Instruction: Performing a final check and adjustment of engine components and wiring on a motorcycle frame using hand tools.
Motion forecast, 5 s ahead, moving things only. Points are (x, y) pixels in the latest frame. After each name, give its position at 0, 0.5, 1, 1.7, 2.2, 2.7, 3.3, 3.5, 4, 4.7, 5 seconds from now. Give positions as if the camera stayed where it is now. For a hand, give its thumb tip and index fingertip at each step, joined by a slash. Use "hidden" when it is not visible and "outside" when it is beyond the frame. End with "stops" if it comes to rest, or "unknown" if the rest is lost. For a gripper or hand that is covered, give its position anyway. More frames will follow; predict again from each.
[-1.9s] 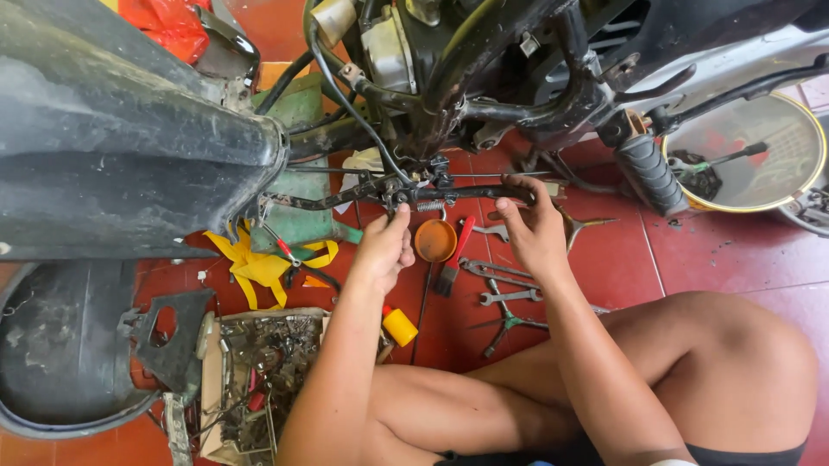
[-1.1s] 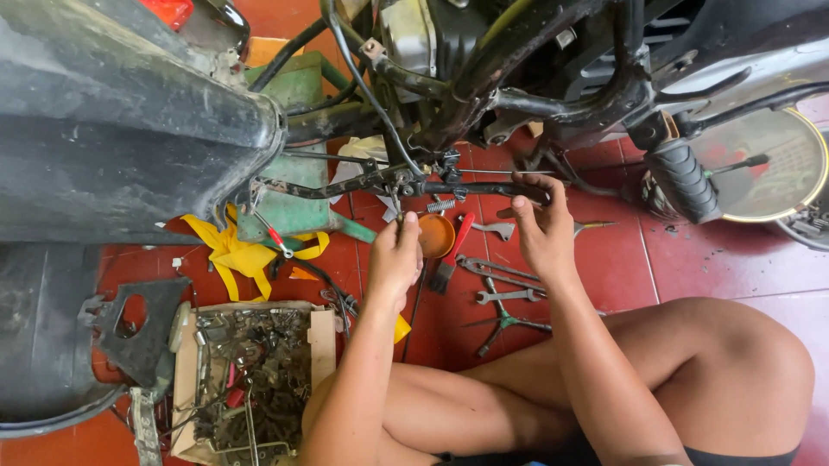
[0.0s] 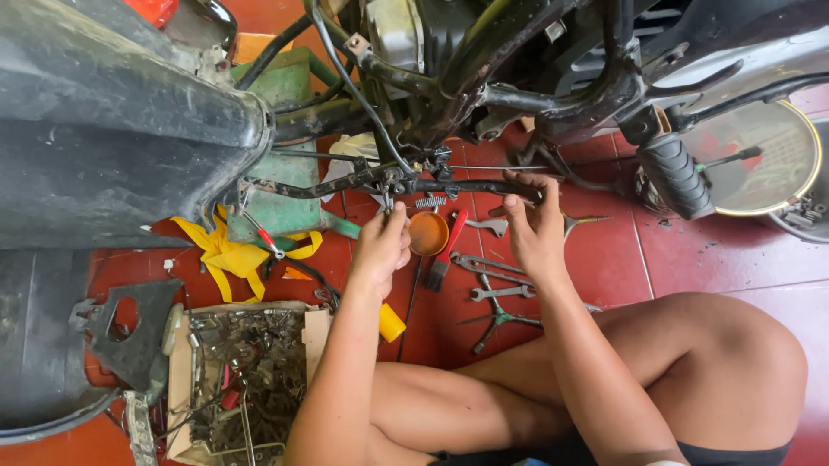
silver wrench: (387, 210) (389, 210) (396, 206) (406, 218) (415, 214) (423, 211) (416, 210) (411, 209) (393, 208) stops
black metal kickstand: (475, 186) (478, 184) (481, 185) (472, 191) (407, 227) (407, 227) (407, 227) (407, 227) (421, 247) (450, 233) (459, 222)
left hand: (401, 203)/(410, 225) (410, 210)/(403, 224) (402, 212)/(411, 216) (419, 221)/(431, 223) (427, 217)/(437, 216) (435, 219)/(450, 214) (431, 228)/(433, 218) (435, 234)/(438, 228) (416, 241)/(410, 221) (451, 227)/(442, 211) (458, 219)/(449, 203)
right hand: (512, 195)/(520, 182) (511, 193)/(520, 178) (510, 193)/(523, 180) (520, 195)/(528, 184) (490, 208)/(497, 198) (468, 222)/(458, 217) (409, 230)/(417, 216) (406, 224)/(412, 214) (400, 223)/(403, 220) (391, 220)/(396, 210) (395, 220)/(397, 207)

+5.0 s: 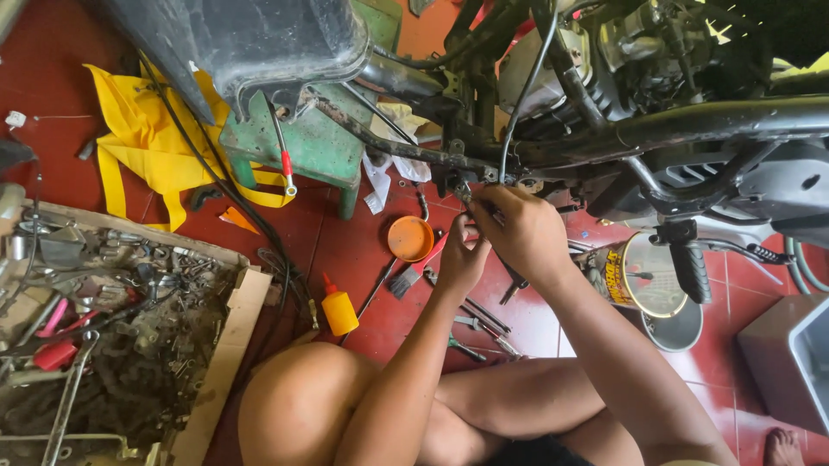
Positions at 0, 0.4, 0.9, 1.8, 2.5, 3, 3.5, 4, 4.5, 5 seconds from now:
silver wrench: (471, 198) (486, 202) (475, 192) (478, 189) (492, 187) (485, 187) (495, 196) (560, 214) (523, 235) (511, 199)
black metal kickstand: (487, 236) (492, 235) (490, 217) (495, 209) (498, 210) (512, 215) (509, 227) (518, 222) (524, 216) (508, 210)
left hand: (490, 233)/(474, 216) (503, 229)/(468, 211) (502, 221)/(483, 204) (505, 205)/(485, 201) (503, 205)/(486, 203) (498, 206)/(490, 204) (490, 208)/(484, 206) (494, 198)/(490, 204) (491, 194)/(483, 205) (486, 198)/(481, 194)
right hand: (473, 208)/(477, 197) (483, 210)/(489, 198) (478, 202)/(490, 197) (487, 201)/(493, 185) (492, 193)/(502, 183) (488, 190)/(499, 175) (498, 210)/(510, 198) (544, 217)/(549, 216) (523, 244)/(533, 234) (511, 208)/(513, 195)

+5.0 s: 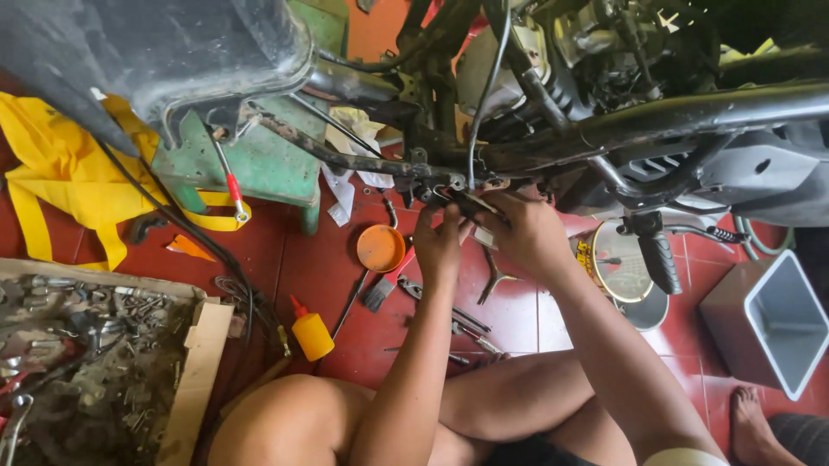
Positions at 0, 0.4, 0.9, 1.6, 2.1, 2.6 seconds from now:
silver wrench: (479, 205) (464, 208) (473, 216) (490, 213) (465, 209) (450, 211)
black metal kickstand: (477, 215) (470, 217) (471, 221) (484, 222) (471, 209) (457, 206)
left hand: (453, 204)/(448, 199) (427, 211)/(446, 203) (423, 195)/(436, 195) (431, 195)/(433, 193) (418, 196)/(437, 194) (423, 194)/(441, 193)
right hand: (480, 213)/(480, 200) (467, 220)/(470, 209) (471, 230)/(475, 216) (486, 222)/(492, 216) (466, 214)/(470, 201) (455, 216)/(459, 206)

